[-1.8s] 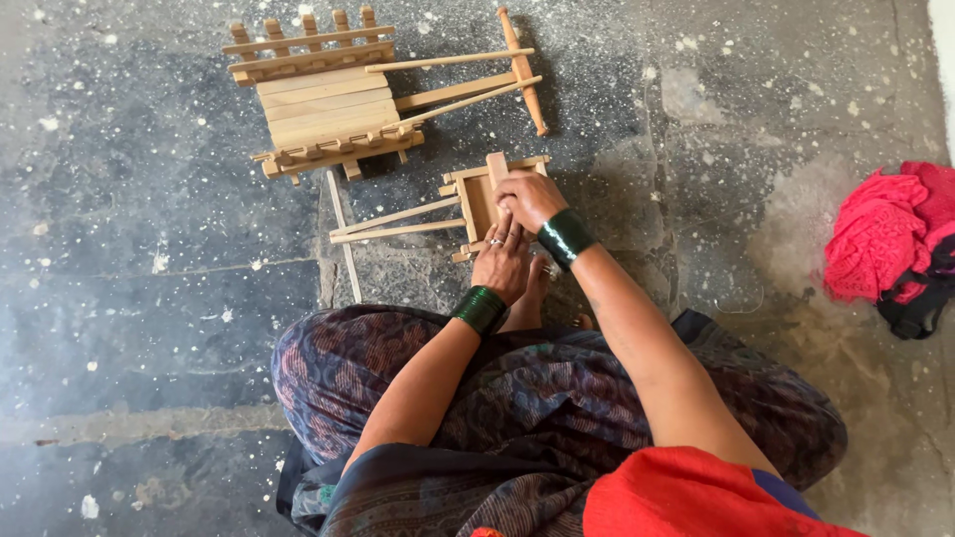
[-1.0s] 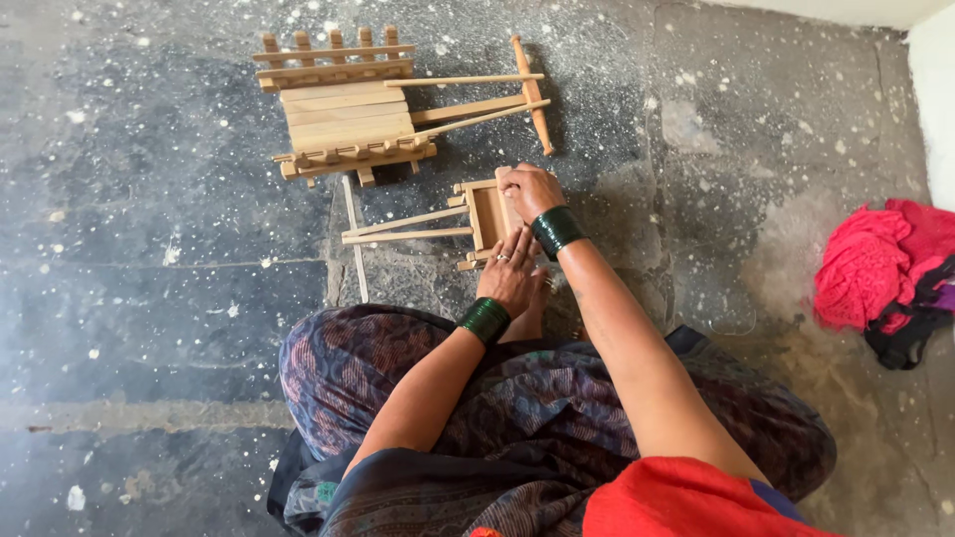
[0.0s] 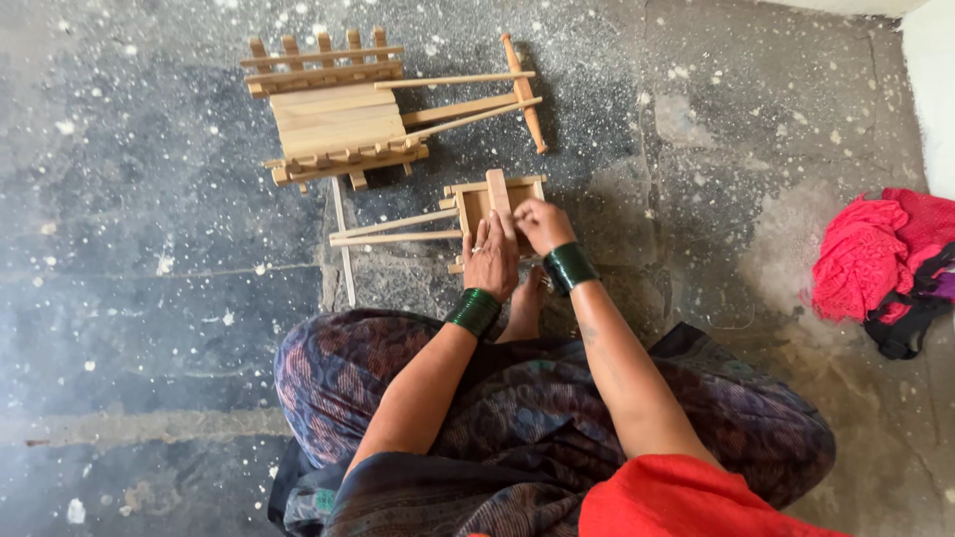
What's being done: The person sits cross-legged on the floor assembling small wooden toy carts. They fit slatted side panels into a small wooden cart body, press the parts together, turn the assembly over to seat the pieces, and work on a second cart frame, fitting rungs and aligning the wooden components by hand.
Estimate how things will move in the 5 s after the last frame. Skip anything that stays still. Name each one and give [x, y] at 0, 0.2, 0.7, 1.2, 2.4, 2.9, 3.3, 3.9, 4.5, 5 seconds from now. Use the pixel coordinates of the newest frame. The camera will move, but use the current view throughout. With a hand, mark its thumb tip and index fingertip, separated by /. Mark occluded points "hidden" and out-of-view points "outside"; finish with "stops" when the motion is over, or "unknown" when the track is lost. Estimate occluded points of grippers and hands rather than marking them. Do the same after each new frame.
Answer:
left hand: [514, 248]/[497, 211] [514, 262]/[495, 217] [503, 272]/[488, 226] [492, 242]/[468, 206] [502, 246]/[483, 216] [503, 244]/[484, 216] [504, 244]/[485, 216] [505, 243]/[489, 217] [505, 251]/[492, 227] [508, 243]/[491, 211]
right hand: [519, 218]/[517, 215] [515, 221]/[515, 216] [518, 229]/[515, 225] [542, 217]/[543, 214] [513, 184]/[509, 187] [514, 181]/[510, 185] [524, 178]/[515, 182] [469, 176]/[467, 180] [462, 182]/[459, 189] [484, 187]/[480, 193]

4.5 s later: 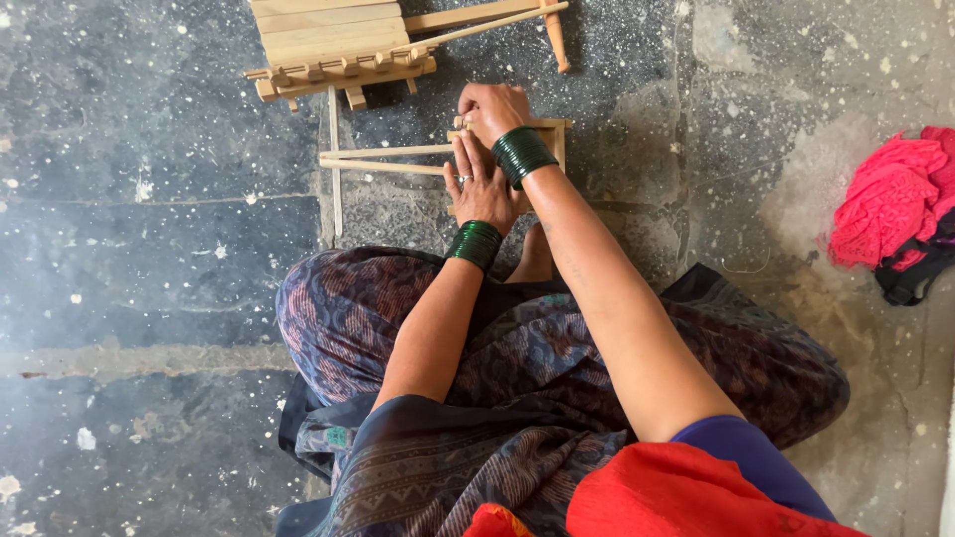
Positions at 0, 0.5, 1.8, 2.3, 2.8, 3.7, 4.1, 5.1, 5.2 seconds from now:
left hand: [512, 182]/[499, 156] [517, 174]/[500, 137] [447, 170]/[450, 141] [449, 162]/[448, 141] [460, 171]/[454, 141] [456, 169]/[461, 144] [440, 161]/[456, 144] [467, 144]/[441, 124] [467, 148]/[446, 139]
right hand: [468, 103]/[465, 111] [492, 109]/[488, 116] [499, 148]/[484, 146] [503, 159]/[492, 162] [504, 176]/[490, 172] [484, 180]/[478, 178] [466, 127]/[464, 128] [560, 130]/[561, 124] [560, 138]/[559, 130]

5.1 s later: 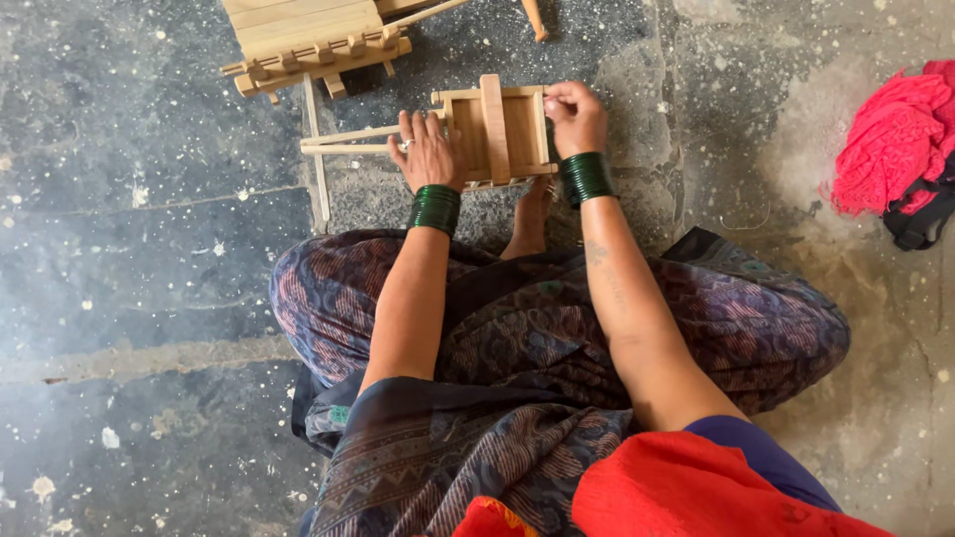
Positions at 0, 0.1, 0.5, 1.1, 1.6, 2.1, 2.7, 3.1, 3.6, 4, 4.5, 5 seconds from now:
left hand: [456, 126]/[428, 109] [455, 131]/[434, 124] [455, 143]/[436, 119] [451, 146]/[439, 124] [484, 151]/[448, 89] [471, 147]/[478, 106] [471, 146]/[481, 108] [471, 143]/[481, 107] [474, 143]/[482, 108] [475, 144]/[478, 101] [480, 141]/[429, 76] [477, 140]/[431, 75]
right hand: [547, 103]/[547, 97] [548, 112]/[546, 103] [543, 108]/[541, 100] [552, 129]/[552, 123] [581, 105]/[583, 95] [521, 76]/[517, 80] [526, 91]/[521, 99] [529, 85]/[521, 93] [516, 102]/[513, 110] [505, 91]/[502, 96] [494, 109]/[488, 112] [489, 117]/[485, 123]

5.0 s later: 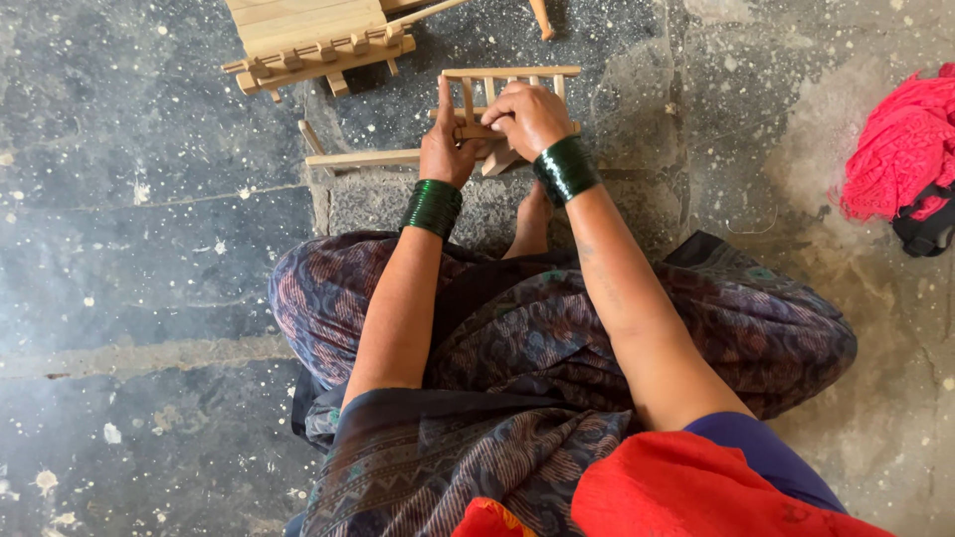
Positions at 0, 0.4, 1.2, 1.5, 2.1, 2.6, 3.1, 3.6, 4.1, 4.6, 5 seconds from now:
left hand: [481, 138]/[436, 72] [478, 133]/[437, 68] [483, 137]/[443, 69] [482, 138]/[440, 70] [479, 138]/[443, 73] [474, 140]/[449, 79] stops
right hand: [494, 116]/[490, 121] [476, 120]/[468, 129] [536, 115]/[525, 120] [542, 115]/[532, 127] [571, 110]/[562, 118] [576, 105]/[565, 116] [578, 116]/[573, 114] [581, 109]/[580, 107] [581, 110]/[571, 108] [577, 112]/[574, 106] [573, 113]/[569, 110]

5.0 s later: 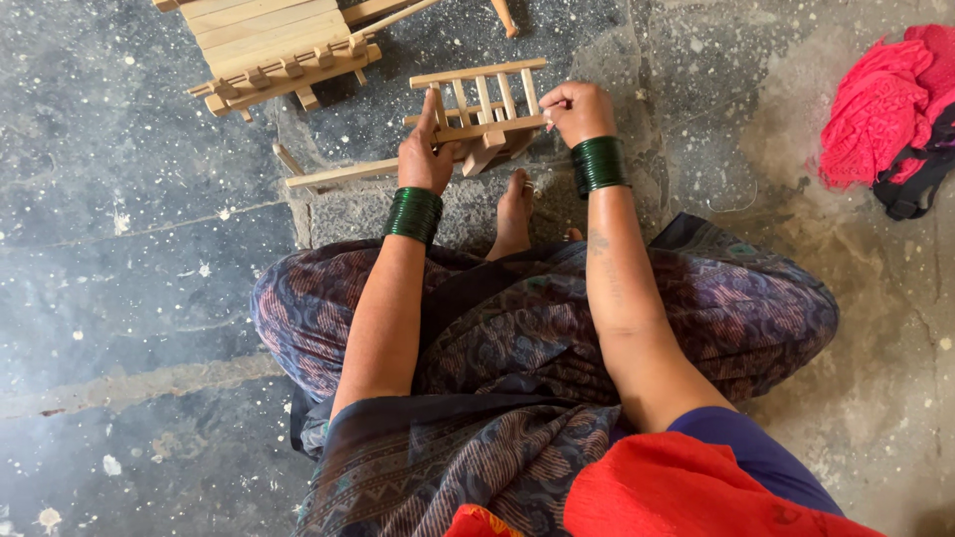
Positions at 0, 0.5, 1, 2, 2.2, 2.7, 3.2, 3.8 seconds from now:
left hand: [453, 145]/[426, 87] [452, 138]/[436, 113] [456, 153]/[443, 136] [473, 167]/[453, 157] [471, 167]/[453, 155] [467, 166]/[451, 167] stops
right hand: [548, 108]/[543, 105] [545, 120]/[538, 101] [530, 130]/[526, 120] [479, 137]/[475, 140] [478, 137]/[474, 136] [467, 144]/[462, 144] [505, 123]/[497, 126] [512, 121]/[505, 123]

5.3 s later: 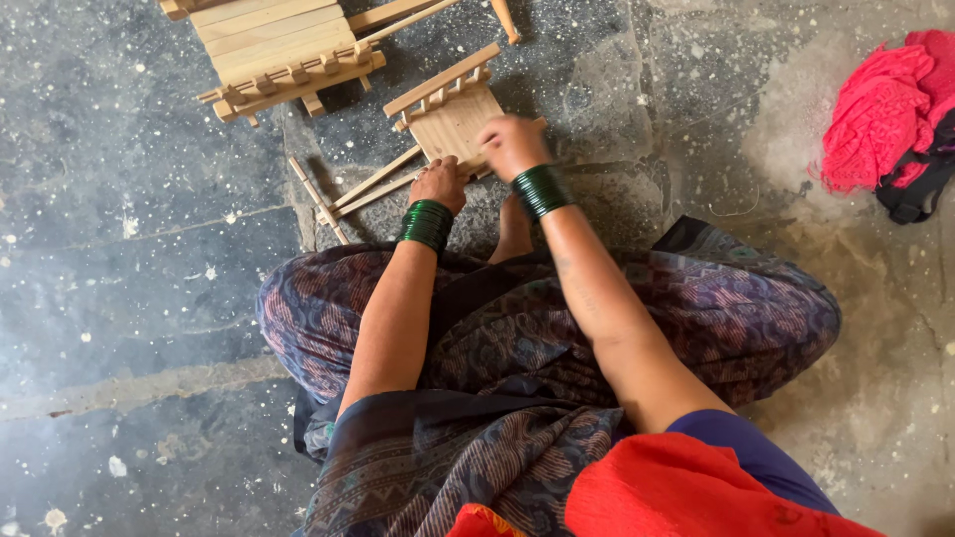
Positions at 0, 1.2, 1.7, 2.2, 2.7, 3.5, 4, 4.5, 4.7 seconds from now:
small wooden toy cart: [455, 127] [464, 129] [480, 140] [479, 136] [472, 130] [469, 140] [470, 125] [475, 131] [479, 132]
left hand: [464, 178]/[453, 172] [475, 171]/[469, 159] [484, 185]/[488, 179] [476, 187]/[486, 176] [498, 185]/[494, 170] [456, 152]/[458, 122] [487, 152]/[473, 103] [507, 158]/[474, 105] [507, 169]/[459, 107]
right hand: [487, 142]/[481, 145] [514, 137]/[510, 134] [523, 114]/[517, 71] [486, 106]/[482, 73] [484, 120]/[484, 89] [491, 135]/[487, 109] [506, 140]/[497, 120] [481, 146]/[479, 139] [502, 126]/[501, 121]

